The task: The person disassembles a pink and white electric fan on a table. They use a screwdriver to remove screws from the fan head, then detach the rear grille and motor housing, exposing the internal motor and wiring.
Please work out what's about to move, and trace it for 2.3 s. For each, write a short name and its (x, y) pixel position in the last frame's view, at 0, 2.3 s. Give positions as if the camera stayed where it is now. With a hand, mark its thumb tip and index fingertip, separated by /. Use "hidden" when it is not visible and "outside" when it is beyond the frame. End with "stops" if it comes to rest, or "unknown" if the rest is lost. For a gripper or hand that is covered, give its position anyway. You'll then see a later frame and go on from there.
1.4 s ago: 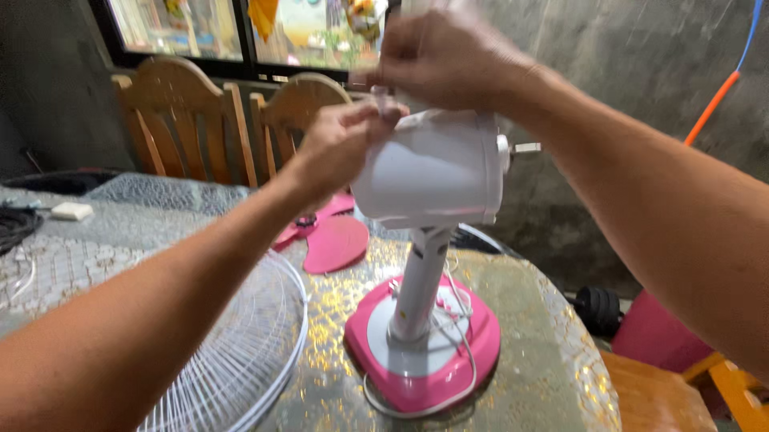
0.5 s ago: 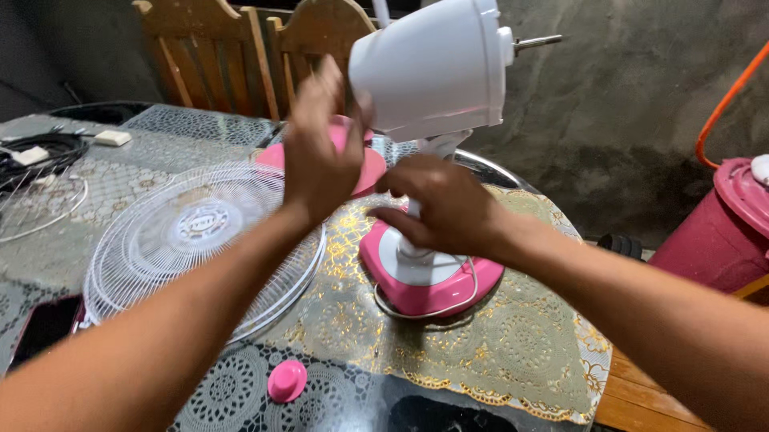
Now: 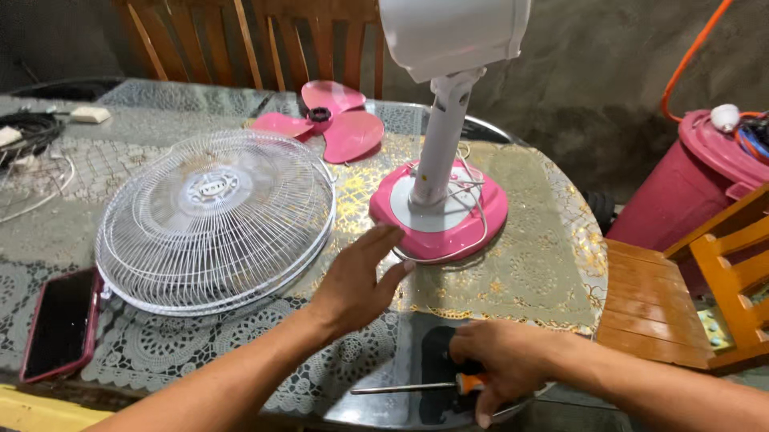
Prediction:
left hand: (409, 265)/(401, 231) outside

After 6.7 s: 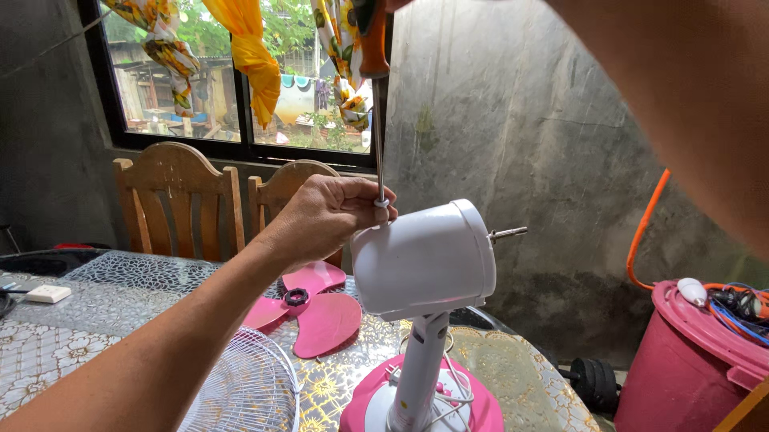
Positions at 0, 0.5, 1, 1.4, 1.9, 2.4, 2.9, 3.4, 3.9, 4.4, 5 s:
orange-handled screwdriver: hidden (360, 87) (348, 88) (368, 86) (360, 93) (379, 59) (368, 104) (361, 132) (355, 156) (298, 273) (339, 400)
small white oscillation knob: (382, 210) (379, 218) (379, 218) (379, 218) (379, 218) (371, 202) (353, 241) (331, 307) (325, 297) (327, 356) (328, 406)
left hand: (387, 215)/(396, 198) (378, 177)/(382, 171) (383, 171)/(372, 162) (388, 168)/(384, 163) (392, 192)/(378, 172) (373, 199)/(374, 196) (352, 239)/(366, 220) (332, 294)/(344, 277) (329, 296)/(336, 273) (313, 301)/(319, 292) (325, 417)/(330, 395)

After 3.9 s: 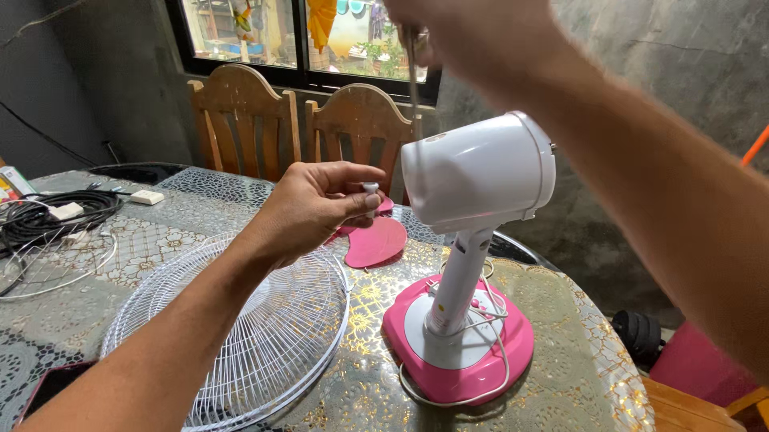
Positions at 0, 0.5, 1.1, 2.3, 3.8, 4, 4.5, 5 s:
orange-handled screwdriver: (411, 42) (350, 166) (377, 298) (382, 373) (376, 367) (373, 359) (379, 361) (383, 367)
small white oscillation knob: (371, 198) (369, 257) (367, 305) (363, 379) (373, 380) (367, 391) (363, 372) hidden
left hand: (375, 197)/(382, 180) (360, 207)/(366, 200) (364, 314)/(369, 298) (364, 375)/(362, 380) (369, 425)/(370, 420) outside (364, 375)/(353, 365) (377, 167)/(365, 155)
right hand: (397, 18)/(413, 38) (359, 194)/(366, 125) (377, 305)/(375, 284) (383, 388)/(390, 361) (374, 378)/(379, 371) (369, 382)/(374, 374) (374, 375)/(383, 369) (405, 273)/(410, 241)

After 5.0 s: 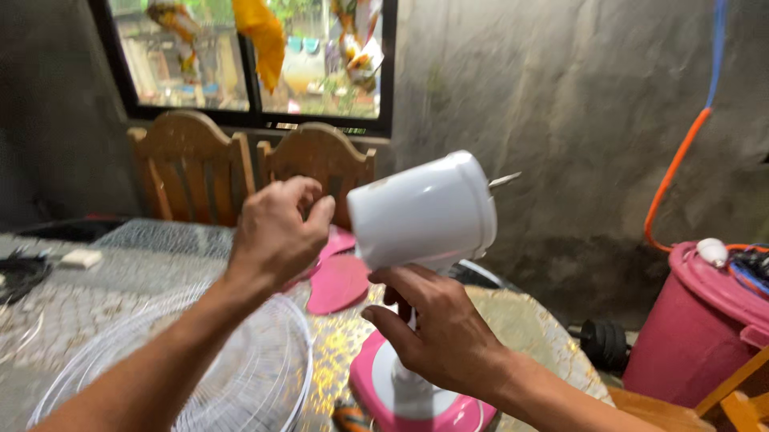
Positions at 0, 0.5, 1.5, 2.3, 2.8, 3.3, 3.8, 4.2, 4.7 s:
pink and white electric fan body: (418, 276) (427, 280) (429, 282) (429, 283) (426, 280) (430, 280) (434, 274) stops
left hand: (333, 206)/(321, 194) (418, 158)/(411, 154) (438, 262)/(439, 173) (444, 254)/(429, 170) (465, 242)/(437, 165) (465, 246)/(443, 158) (452, 245)/(448, 156) (446, 237)/(449, 150) (444, 226)/(439, 153)
right hand: (369, 314)/(372, 279) (429, 172)/(438, 139) (459, 241)/(453, 148) (484, 187)/(477, 190) (476, 194)/(472, 206) (476, 203)/(473, 205) (478, 206)/(467, 204) (472, 211)/(464, 204) (466, 205)/(463, 198)

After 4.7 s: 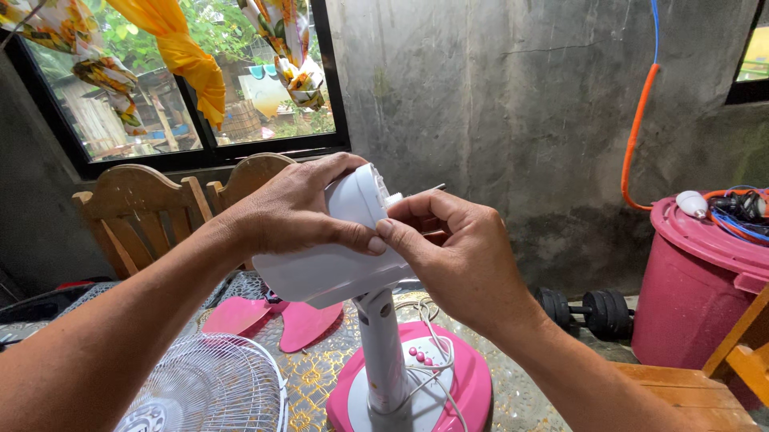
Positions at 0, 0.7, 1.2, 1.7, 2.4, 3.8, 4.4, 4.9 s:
left hand: (373, 251)/(364, 170) (380, 210)/(372, 188) (380, 205)/(370, 196) (384, 209)/(368, 194) (391, 208)/(369, 197) (381, 230)/(371, 218) (365, 257)/(379, 207) (299, 250)/(392, 177)
right hand: (386, 226)/(387, 217) (398, 214)/(409, 218) (401, 217)/(378, 224) (404, 223)/(385, 221) (405, 208)/(410, 200) (406, 225)/(412, 195) (410, 231)/(414, 228) (409, 183)/(395, 166)

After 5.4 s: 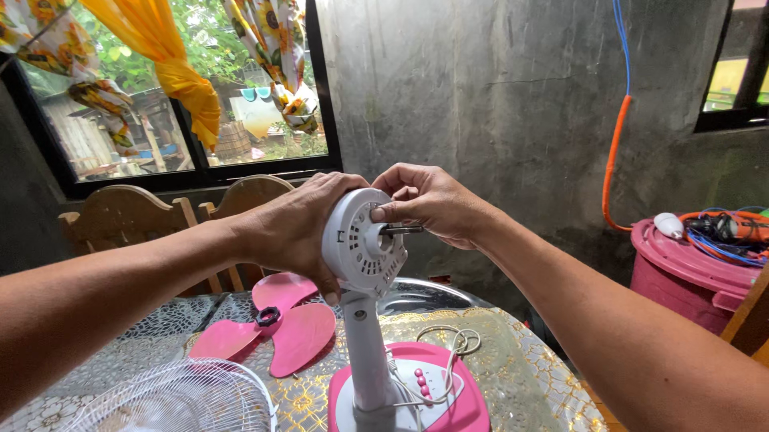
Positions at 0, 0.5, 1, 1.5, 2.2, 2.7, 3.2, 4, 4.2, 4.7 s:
pink and white electric fan body: (358, 307) (360, 312) (360, 313) (360, 313) (370, 304) (377, 304) (372, 305) (377, 308) stops
left hand: (331, 303)/(374, 195) (341, 297)/(376, 193) (340, 297)/(375, 198) (336, 302)/(371, 187) (325, 263)/(382, 195) (361, 186)/(368, 185) (383, 197)/(365, 188) (397, 246)/(365, 189) (401, 245)/(370, 185) (396, 235)/(374, 190)
right hand: (378, 214)/(371, 195) (381, 217)/(375, 195) (375, 224)/(373, 198) (373, 224)/(374, 198) (352, 222)/(384, 212) (356, 220)/(395, 213) (363, 224)/(382, 211) (388, 184)/(421, 207) (391, 189)/(395, 226) (392, 194)/(386, 233)

